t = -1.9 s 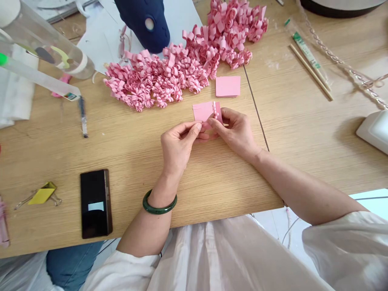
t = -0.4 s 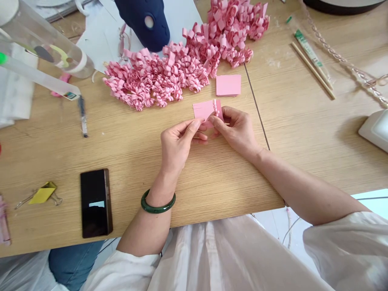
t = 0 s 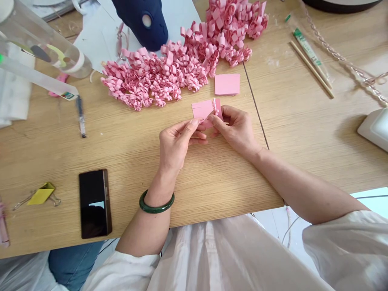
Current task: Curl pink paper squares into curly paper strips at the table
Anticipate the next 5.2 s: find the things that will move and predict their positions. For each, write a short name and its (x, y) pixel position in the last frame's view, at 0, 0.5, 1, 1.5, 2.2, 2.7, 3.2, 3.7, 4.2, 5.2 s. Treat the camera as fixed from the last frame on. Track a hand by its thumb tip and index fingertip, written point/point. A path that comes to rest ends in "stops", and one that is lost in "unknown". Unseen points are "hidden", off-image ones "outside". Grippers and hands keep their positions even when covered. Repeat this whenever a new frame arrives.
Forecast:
pink fringed paper square: (213, 113) (213, 114) (212, 114) (211, 115) (209, 118) (207, 119) (205, 119) (205, 118) (212, 116) (216, 114)
left hand: (200, 118)/(204, 121) (203, 122)/(203, 121) (203, 121)/(203, 121) (202, 124)/(204, 122) (203, 125)/(201, 126) (202, 125)/(198, 128) (201, 124)/(194, 130) (202, 124)/(197, 128) (206, 125)/(200, 131) (205, 125)/(205, 123)
right hand: (205, 114)/(216, 125) (204, 116)/(215, 126) (205, 116)/(216, 126) (204, 116)/(216, 126) (200, 118)/(215, 125) (203, 121)/(210, 127) (203, 115)/(208, 125) (200, 117)/(208, 125) (199, 122)/(208, 127) (203, 115)/(209, 122)

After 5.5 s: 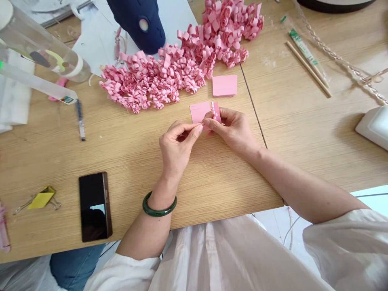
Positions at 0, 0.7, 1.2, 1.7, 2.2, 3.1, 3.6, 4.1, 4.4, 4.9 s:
pink fringed paper square: (213, 116) (212, 118) (211, 119) (210, 119) (214, 115) (205, 119) (204, 119) (204, 120) stops
left hand: (202, 126)/(203, 128) (201, 127)/(199, 128) (201, 128)/(198, 130) (200, 127)/(196, 130) (195, 121)/(198, 120) (196, 123)/(199, 123) (197, 124)/(198, 128) (199, 125)/(197, 130) stops
right hand: (199, 120)/(208, 125) (202, 123)/(203, 126) (201, 125)/(202, 127) (199, 126)/(202, 129) (200, 119)/(206, 124) (203, 110)/(205, 118) (205, 109)/(208, 121) (205, 111)/(209, 123) (204, 115)/(207, 123) (203, 116)/(207, 125)

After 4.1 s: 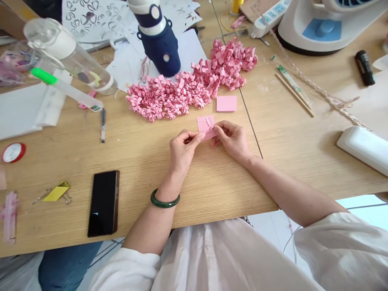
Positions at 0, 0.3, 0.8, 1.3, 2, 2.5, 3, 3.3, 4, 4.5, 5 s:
left hand: (205, 134)/(202, 138) (206, 134)/(202, 138) (207, 135)/(201, 139) (207, 135)/(200, 140) (195, 125)/(200, 128) (204, 133)/(207, 132) (205, 134)/(206, 134) (198, 129)/(199, 123) (208, 133)/(208, 131) (207, 133)/(208, 134) (207, 133)/(204, 138)
right hand: (211, 123)/(213, 132) (210, 126)/(211, 133) (209, 127)/(211, 134) (207, 130)/(208, 134) (209, 125)/(212, 132) (211, 122)/(213, 132) (211, 123)/(212, 133) (211, 121)/(214, 132) (210, 124)/(213, 132) stops

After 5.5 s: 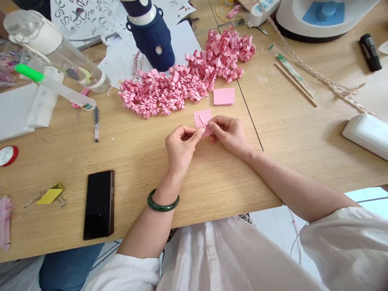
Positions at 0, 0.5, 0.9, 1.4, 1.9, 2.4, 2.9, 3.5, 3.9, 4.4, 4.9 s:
left hand: (204, 129)/(199, 134) (203, 128)/(197, 132) (201, 123)/(196, 130) (198, 123)/(200, 126) (201, 126)/(203, 125) (201, 126)/(203, 126) (202, 128)/(201, 127) stops

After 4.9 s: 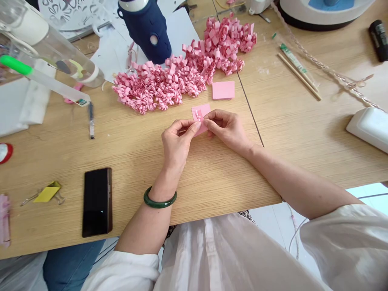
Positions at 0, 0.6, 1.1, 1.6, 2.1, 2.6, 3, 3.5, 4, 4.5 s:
left hand: (200, 122)/(197, 124) (204, 121)/(198, 125) (206, 122)/(197, 126) (189, 114)/(193, 119) (203, 122)/(203, 119) (200, 126)/(201, 125) (201, 127)/(200, 128) (201, 127)/(197, 130) (192, 114)/(196, 118) (200, 121)/(201, 121)
right hand: (201, 121)/(205, 125) (198, 120)/(205, 125) (198, 119)/(205, 125) (202, 112)/(210, 121) (202, 116)/(208, 123) (203, 121)/(205, 126) (202, 123)/(203, 126) (202, 124)/(201, 128) (199, 116)/(207, 124) (199, 119)/(207, 126)

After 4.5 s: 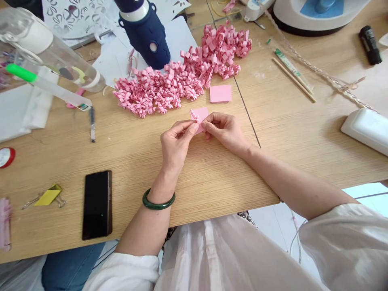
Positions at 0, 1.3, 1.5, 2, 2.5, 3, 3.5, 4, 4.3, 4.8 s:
pink fringed paper square: (199, 124) (196, 128) (196, 131) (200, 133) stops
left hand: (198, 124)/(199, 123) (195, 123)/(191, 116) (198, 124)/(191, 111) (201, 126)/(194, 111) (198, 126)/(199, 121) (198, 125)/(199, 125) (197, 126)/(199, 127) (193, 121)/(195, 124) (195, 123)/(197, 128) (199, 126)/(198, 128)
right hand: (197, 122)/(205, 129) (196, 125)/(201, 123) (193, 129)/(200, 130) (198, 125)/(202, 127) stops

